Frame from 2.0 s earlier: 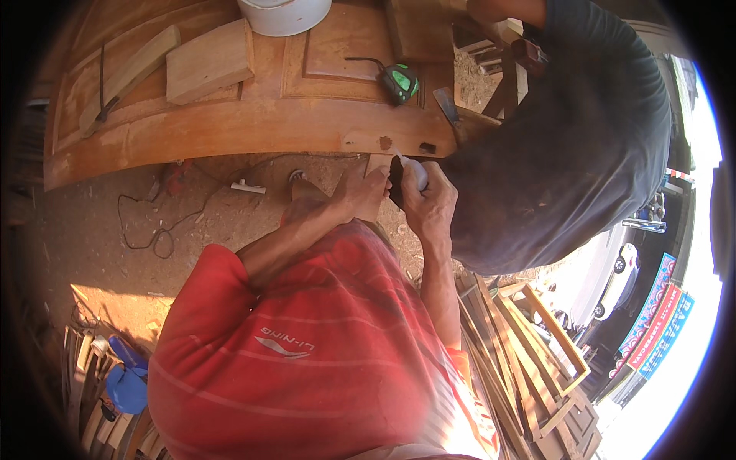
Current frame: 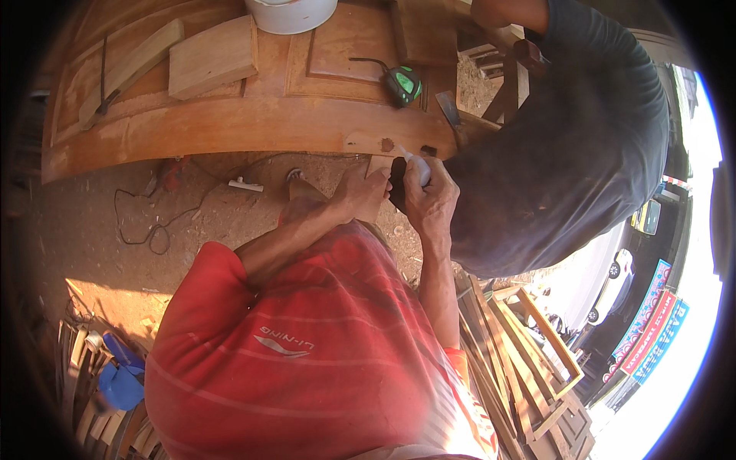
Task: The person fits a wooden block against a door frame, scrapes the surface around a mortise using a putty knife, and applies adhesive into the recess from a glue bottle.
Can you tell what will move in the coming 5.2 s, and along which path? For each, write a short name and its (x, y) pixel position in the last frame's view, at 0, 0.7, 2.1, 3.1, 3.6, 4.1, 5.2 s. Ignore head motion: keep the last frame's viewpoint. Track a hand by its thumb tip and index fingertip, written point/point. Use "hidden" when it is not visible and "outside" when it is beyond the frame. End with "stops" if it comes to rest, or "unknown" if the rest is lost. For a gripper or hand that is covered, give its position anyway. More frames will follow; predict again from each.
small flat wooden block: (375, 184) (375, 185) (375, 184) (377, 183) (369, 185) (360, 175) (351, 172)
small white glue bottle: (419, 169) (422, 173) (421, 175) (426, 184) (436, 221) (440, 261) (406, 251)
left hand: (387, 170)/(388, 174) (387, 171)/(388, 177) (387, 172)/(388, 177) (388, 172)/(391, 177) (384, 168)/(382, 171) (375, 158)/(371, 163) (367, 156)/(363, 159)
right hand: (415, 165)/(418, 168) (417, 167)/(420, 172) (415, 169)/(418, 175) (424, 183)/(419, 183) (441, 227)/(434, 214) (440, 268)/(438, 252) (404, 262)/(401, 250)

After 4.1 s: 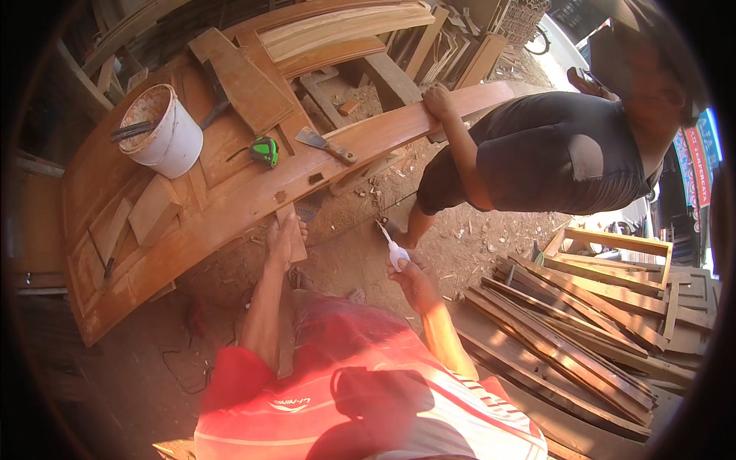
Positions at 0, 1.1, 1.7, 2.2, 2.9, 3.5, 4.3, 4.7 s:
small flat wooden block: (292, 232) (285, 235) (282, 235) (292, 263) hidden hidden hidden hidden
small white glue bottle: (398, 255) (361, 267) (373, 270) (378, 273) (381, 277) (390, 271) stops
left hand: (291, 213)/(297, 219) (287, 216)/(289, 220) (284, 215)/(286, 221) (297, 256)/(296, 260) unknown
right hand: (400, 261)/(393, 250) (361, 276)/(358, 268) (373, 277)/(370, 270) (378, 281)/(374, 273) (382, 284)/(378, 277) (390, 278)/(385, 270) stops

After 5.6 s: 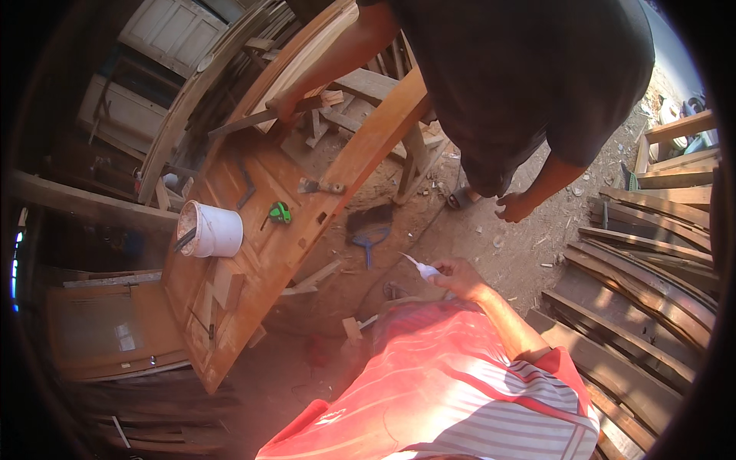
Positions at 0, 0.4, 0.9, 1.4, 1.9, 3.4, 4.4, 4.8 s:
small flat wooden block: hidden (331, 310) (293, 290) (285, 276) (275, 276) (273, 289) stops
small white glue bottle: (428, 273) (420, 270) (385, 266) (356, 245) (351, 182) (359, 164) stops
right hand: (429, 280)/(428, 273) (422, 279)/(421, 272) (386, 273)/(388, 267) (355, 252)/(360, 248) (349, 188)/(351, 185) (362, 169)/(359, 158) stops

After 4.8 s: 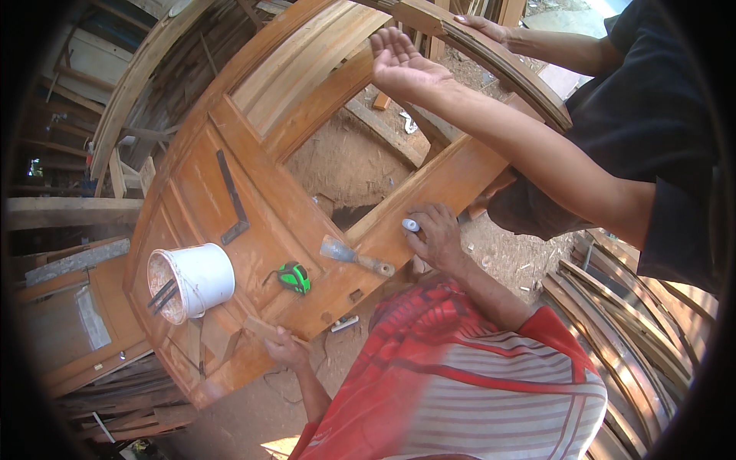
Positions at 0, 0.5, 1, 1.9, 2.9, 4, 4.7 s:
small flat wooden block: (276, 336) (276, 335) (275, 335) (277, 332) (278, 325) (282, 312) (282, 312)
small white glue bottle: (411, 225) (409, 227) (409, 227) (414, 222) (414, 216) (428, 216) (423, 219)
left hand: (278, 329)/(279, 333) (278, 329)/(278, 333) (277, 330)/(279, 334) (281, 326)/(273, 329) (285, 317)/(265, 309) (399, 124)/(385, 119) (400, 168)/(386, 164)
right hand: (411, 231)/(412, 219) (410, 232)/(412, 221) (410, 232)/(411, 221) (410, 227)/(412, 217) (411, 222)/(414, 213) (426, 220)/(426, 207) (424, 224)/(424, 211)

